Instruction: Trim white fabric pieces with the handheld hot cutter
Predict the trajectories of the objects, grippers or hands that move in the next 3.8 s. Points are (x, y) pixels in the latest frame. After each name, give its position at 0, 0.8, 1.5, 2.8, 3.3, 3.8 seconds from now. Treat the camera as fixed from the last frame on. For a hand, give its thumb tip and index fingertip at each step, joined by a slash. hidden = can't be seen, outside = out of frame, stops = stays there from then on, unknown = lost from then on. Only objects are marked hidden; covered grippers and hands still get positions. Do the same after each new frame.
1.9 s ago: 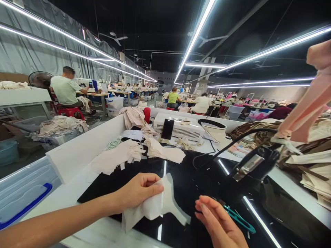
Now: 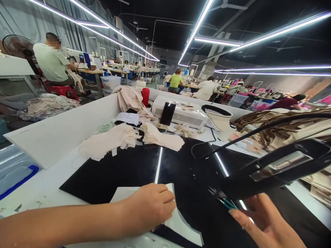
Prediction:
white fabric piece: (168, 214) (131, 203) (129, 203) (125, 204) stops
black handheld hot cutter: (274, 169) (228, 157) (221, 159) (225, 157) stops
left hand: (170, 210)/(167, 213) (183, 232)/(179, 210) (183, 230)/(180, 211) (174, 228)/(174, 205) (174, 225)/(174, 203) (174, 225)/(173, 204)
right hand: (234, 200)/(238, 186) (210, 159)/(214, 149) (206, 161)/(210, 150) (203, 162)/(206, 150) (205, 160)/(208, 149) (208, 160)/(210, 149)

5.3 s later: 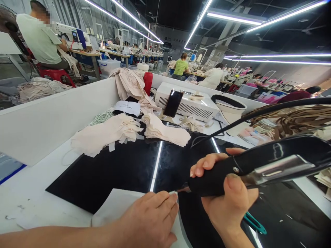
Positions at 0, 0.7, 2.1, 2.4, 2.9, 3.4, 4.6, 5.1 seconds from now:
white fabric piece: (123, 203) (123, 203) (132, 188) (132, 188) (131, 189) (132, 191) (131, 189) (129, 188)
black handheld hot cutter: (259, 165) (254, 168) outside outside outside outside outside outside
left hand: (177, 228)/(176, 205) (176, 226)/(177, 203) (183, 215)/(178, 217) (174, 209)/(175, 218) (175, 210)/(176, 218) (181, 214)/(175, 224) (175, 209)/(174, 219) (173, 210)/(168, 219)
right hand: (227, 169)/(229, 153) (219, 171)/(223, 154) (295, 239)/(280, 197) (295, 240)/(282, 198) (292, 234)/(282, 197) (279, 220)/(274, 188) (285, 231)/(276, 197) (283, 231)/(279, 197)

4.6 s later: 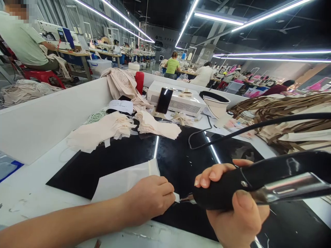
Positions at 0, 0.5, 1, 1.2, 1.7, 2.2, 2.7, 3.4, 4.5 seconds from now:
black handheld hot cutter: (266, 181) (269, 184) (257, 187) (256, 187) (257, 183) (242, 166) (253, 171) (250, 176) (257, 175)
left hand: (168, 193)/(168, 202) (166, 194)/(162, 202) (168, 195)/(160, 200) (168, 194)/(161, 199) (166, 192)/(162, 200) (165, 193)/(163, 199) (165, 192)/(162, 199) (164, 191)/(162, 199) (166, 190)/(166, 191)
right hand: (237, 185)/(237, 165) (238, 186)/(240, 166) (239, 184)/(241, 166) (240, 185)/(242, 165) (240, 178)/(241, 160) (213, 166)/(220, 152) (220, 167)/(227, 153) (225, 177)/(228, 160) (224, 173)/(231, 159)

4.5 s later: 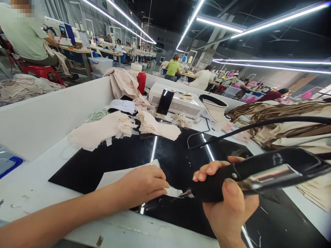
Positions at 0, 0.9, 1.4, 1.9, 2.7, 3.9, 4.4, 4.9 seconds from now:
white fabric piece: (127, 175) (138, 195) (136, 194) (134, 194) (133, 195) (140, 192) (142, 193) (142, 200)
black handheld hot cutter: (253, 176) (236, 157) (226, 152) (223, 152) (218, 163) (235, 166) (244, 172) (240, 176)
left hand: (166, 190)/(165, 191) (165, 191)/(175, 179) (161, 196)/(166, 182) (161, 193)/(167, 183) (160, 196)/(174, 181) (156, 172)/(162, 175) (157, 176)/(158, 177) (152, 182)/(155, 181)
right hand: (223, 173)/(230, 161) (216, 156)/(218, 154) (205, 153)/(207, 154) (200, 154)/(208, 146) (197, 164)/(204, 152) (210, 165)/(212, 153) (215, 173)/(216, 159) (221, 176)/(220, 160)

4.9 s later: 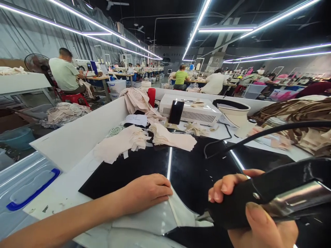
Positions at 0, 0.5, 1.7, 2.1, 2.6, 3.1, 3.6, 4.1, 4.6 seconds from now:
white fabric piece: (160, 217) (162, 217) (164, 218) (161, 217) (163, 221) (163, 222) (163, 223) (178, 218) (179, 219)
black handheld hot cutter: (274, 195) (226, 150) (229, 158) (247, 164) (247, 166) (239, 165) (268, 175) (295, 200) (285, 190)
left hand: (170, 197)/(174, 197) (172, 198)/(174, 200) (171, 198)/(173, 201) (173, 199)/(175, 197) (175, 204)/(175, 207) (174, 206)/(175, 207) (176, 206)/(178, 206) (177, 215)/(181, 219) (176, 219)/(181, 221)
right hand: (247, 194)/(245, 174) (202, 154)/(210, 145) (202, 157)/(212, 149) (220, 164)/(226, 153) (216, 167)/(222, 155) (209, 168)/(214, 155) (230, 175)/(234, 160) (252, 198)/(253, 177) (241, 192)/(242, 172)

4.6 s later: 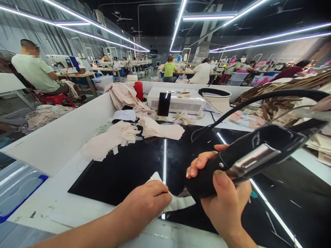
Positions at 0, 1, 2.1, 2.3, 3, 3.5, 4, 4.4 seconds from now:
white fabric piece: (171, 202) (170, 204) (169, 206) (170, 207) (171, 207) (169, 209) (149, 193) (147, 195)
black handheld hot cutter: (246, 160) (245, 164) (227, 161) (226, 161) (233, 165) (259, 182) (257, 175) (245, 168)
left hand: (167, 203)/(173, 204) (168, 207)/(173, 206) (163, 208)/(172, 208) (164, 209)/(173, 209) (163, 209)/(173, 208) (162, 207)/(173, 210) (168, 218)/(178, 216) (170, 220)/(180, 216)
right hand: (213, 167)/(216, 151) (212, 173)/(213, 154) (199, 168)/(201, 151) (197, 167)/(200, 152) (205, 172)/(207, 155) (225, 191)/(223, 166) (226, 185)/(222, 161) (219, 181)/(214, 158)

